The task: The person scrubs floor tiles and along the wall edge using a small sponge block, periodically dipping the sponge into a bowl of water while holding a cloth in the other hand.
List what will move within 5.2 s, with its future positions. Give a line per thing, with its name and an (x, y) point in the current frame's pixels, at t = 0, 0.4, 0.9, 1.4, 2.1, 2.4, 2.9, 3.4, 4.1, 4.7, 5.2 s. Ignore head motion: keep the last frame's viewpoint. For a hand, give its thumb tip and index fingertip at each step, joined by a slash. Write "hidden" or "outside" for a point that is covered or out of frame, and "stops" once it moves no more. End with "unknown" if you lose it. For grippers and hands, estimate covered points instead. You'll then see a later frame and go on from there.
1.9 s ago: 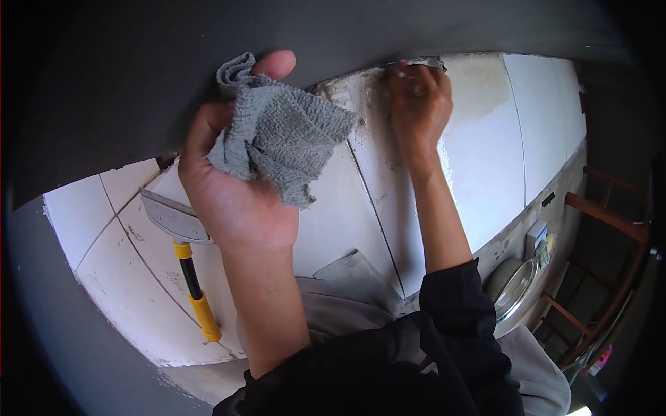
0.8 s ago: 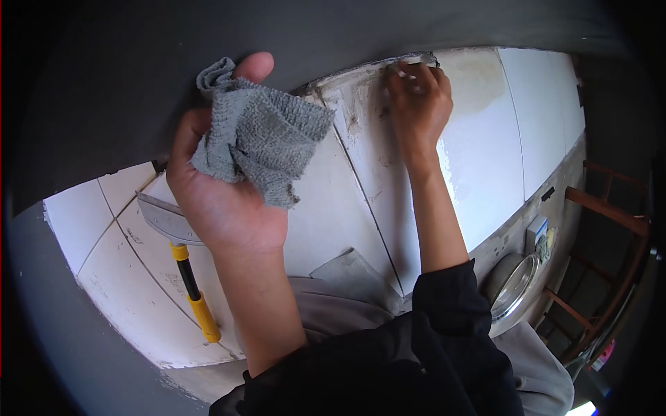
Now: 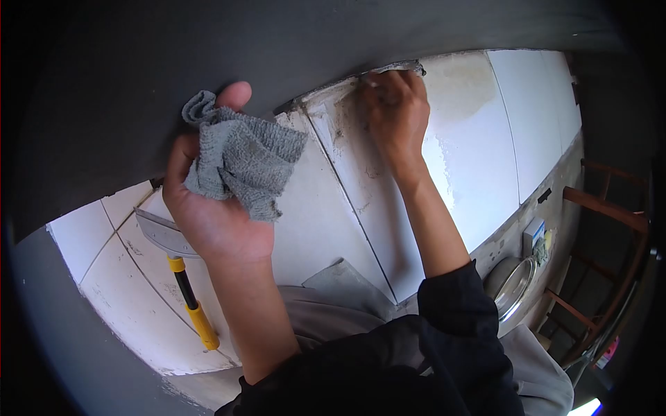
grey cloth rag: (246, 158) (244, 157) (240, 153) (291, 147) (346, 247) (336, 236) (299, 206) (274, 198) (305, 131) (314, 131) (312, 133)
small sponge block: (369, 81) (393, 75) (389, 85) (499, 199) (511, 281) (513, 282) (511, 284) (512, 283) (419, 155) (401, 117) (392, 165)
left hand: (179, 128)/(218, 88) (183, 131)/(223, 92) (195, 130)/(220, 90) (256, 130)/(277, 97) (332, 242)/(350, 210) (322, 232)/(339, 197) (277, 198)/(297, 163) (239, 199)/(253, 178) (287, 106)/(311, 95) (289, 103)/(319, 92) (282, 106)/(311, 91)
right hand: (370, 87)/(375, 76) (397, 78)/(401, 72) (391, 92)/(396, 82) (510, 204)/(503, 186) (504, 286)/(517, 281) (513, 284)/(515, 276) (507, 288)/(515, 282) (510, 289)/(518, 280) (423, 155)/(424, 144) (404, 125)/(404, 121) (392, 162)/(398, 165)

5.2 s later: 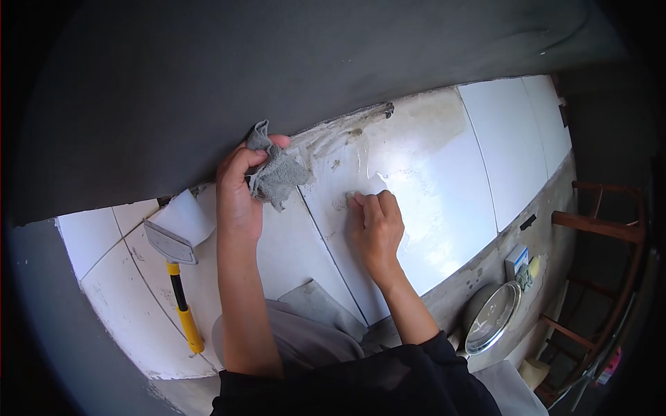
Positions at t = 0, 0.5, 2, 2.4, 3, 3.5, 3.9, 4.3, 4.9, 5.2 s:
small sponge block: (354, 199) (351, 181) (346, 170) (344, 148) (339, 189) (351, 150) (344, 143) (328, 139) (338, 173) (358, 119)
left hand: (255, 152)/(277, 140) (256, 152)/(279, 135) (249, 150)/(270, 128) (248, 151)/(269, 128) (248, 151)/(269, 130) (244, 151)/(266, 128) (242, 153)/(263, 134) (240, 155)/(257, 140) stops
right hand: (355, 196)/(359, 199) (353, 184)/(357, 184) (352, 178)/(353, 177) (344, 161)/(348, 161) (342, 194)/(345, 196) (356, 153)/(357, 154) (350, 151)/(350, 149) (336, 140)/(334, 137) (343, 179)/(344, 179) (364, 126)/(363, 125)

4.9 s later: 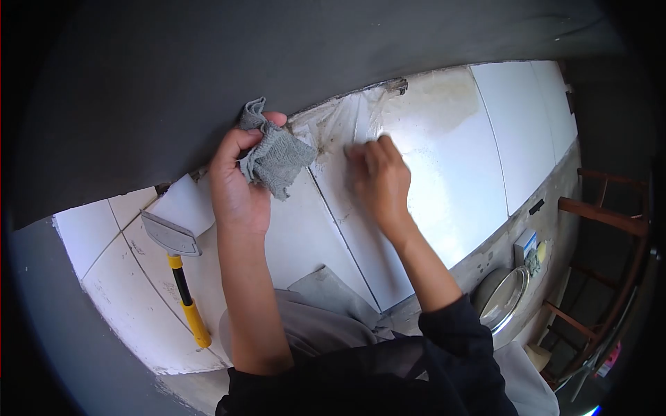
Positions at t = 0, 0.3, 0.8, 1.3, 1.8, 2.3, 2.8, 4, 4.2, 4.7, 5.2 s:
grey cloth rag: (277, 157) (275, 158) (274, 157) (274, 157) (271, 158) (271, 156) (268, 157) stops
small sponge block: (352, 151) (371, 95) (369, 102) (376, 96) (391, 93) (377, 122) (373, 156) (376, 98) (373, 159) (370, 134) (370, 108)
left hand: (244, 128)/(264, 110) (244, 132)/(263, 113) (237, 129)/(258, 110) (239, 129)/(260, 111) (236, 132)/(259, 112) stops
right hand: (357, 158)/(358, 158) (377, 101)/(377, 101) (379, 105)/(380, 101) (383, 98)/(383, 98) (400, 102)/(396, 102) (386, 127)/(385, 127) (379, 159)/(381, 160) (381, 103)/(381, 102) (378, 161)/(378, 161) (375, 134)/(377, 135) (375, 111)/(374, 111)

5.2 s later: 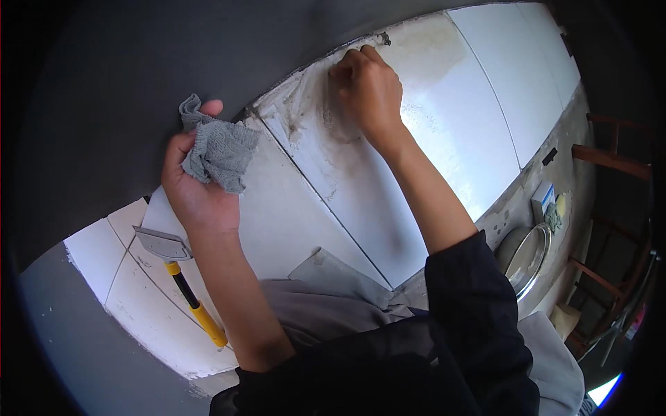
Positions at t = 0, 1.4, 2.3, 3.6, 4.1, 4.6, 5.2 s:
grey cloth rag: (221, 150) (220, 150) (221, 150) (224, 147) (225, 149) (223, 147) (233, 144)
small sponge block: (336, 73) (336, 83) (350, 86) (373, 147) (375, 128) (406, 85) (389, 129)
left hand: (183, 133)/(200, 105) (181, 134)/(196, 104) (182, 133)/(197, 105) (185, 129)/(201, 99) (189, 131)/(204, 101) (185, 132)/(199, 100) (194, 127)/(211, 97)
right hand: (342, 74)/(341, 74) (345, 85)/(343, 84) (360, 86)/(359, 88) (379, 150)/(381, 153) (382, 127)/(384, 131) (412, 83)/(414, 88) (394, 131)/(396, 133)

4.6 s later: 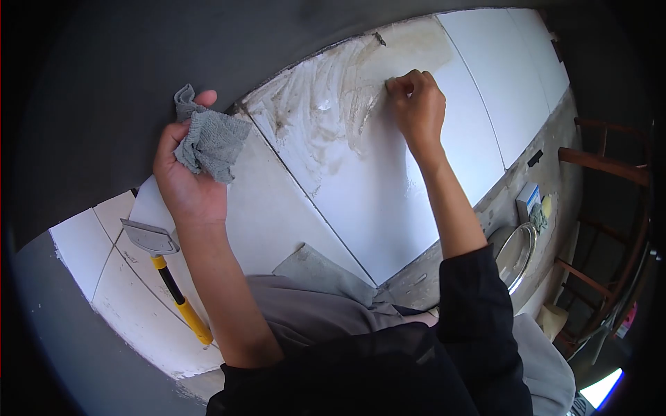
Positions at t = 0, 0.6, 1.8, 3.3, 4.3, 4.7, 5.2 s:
grey cloth rag: (211, 140) (221, 137) (229, 139) stops
small sponge block: (391, 85) (374, 127) (346, 110) (345, 127) (352, 59) (350, 78) (354, 131)
left hand: (175, 124)/(191, 94) (184, 119)/(202, 91) (191, 117)/(215, 89) (195, 117)/(215, 90) (188, 122)/(209, 95) (190, 122)/(213, 94) (197, 117)/(218, 91)
right hand: (397, 83)/(399, 88) (378, 129)/(381, 131) (355, 108)/(357, 109) (351, 132)/(354, 132) (357, 60)/(356, 59) (357, 80)/(358, 81) (360, 131)/(363, 132)

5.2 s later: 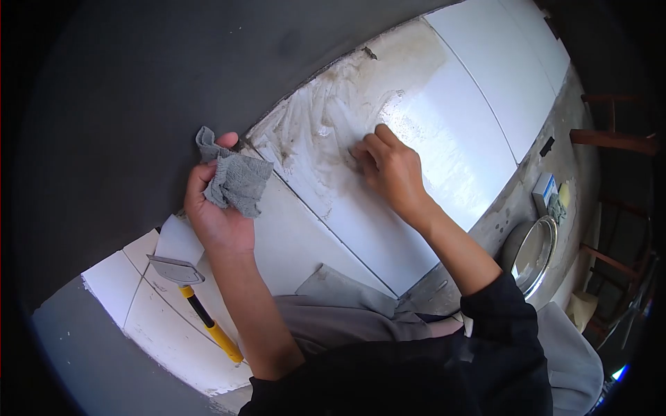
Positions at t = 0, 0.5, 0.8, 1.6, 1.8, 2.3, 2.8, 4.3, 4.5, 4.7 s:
grey cloth rag: (237, 180) (239, 180) (236, 180) (237, 180) (237, 181) (236, 181) (236, 181) (282, 176) (303, 191) (314, 215)
small sponge block: (356, 152) (357, 166) (335, 111) (344, 97) (367, 154) (362, 123) (354, 95) (539, 259) (527, 253) (521, 250)
left hand: (203, 163)/(219, 135) (207, 166)/(221, 138) (206, 163)/(219, 136) (203, 164)/(220, 135) (201, 163)/(218, 136) (206, 165)/(219, 138) (206, 164)/(219, 136) (265, 160)/(280, 140) (289, 178)/(305, 160) (298, 206)/(318, 185)
right hand: (362, 151)/(364, 152) (365, 168)/(368, 168) (347, 119)/(349, 120) (351, 100)/(353, 104) (375, 159)/(373, 158) (368, 123)/(369, 124) (360, 96)/(363, 101) (548, 255)/(546, 253) (533, 252)/(531, 251) (524, 250)/(523, 249)

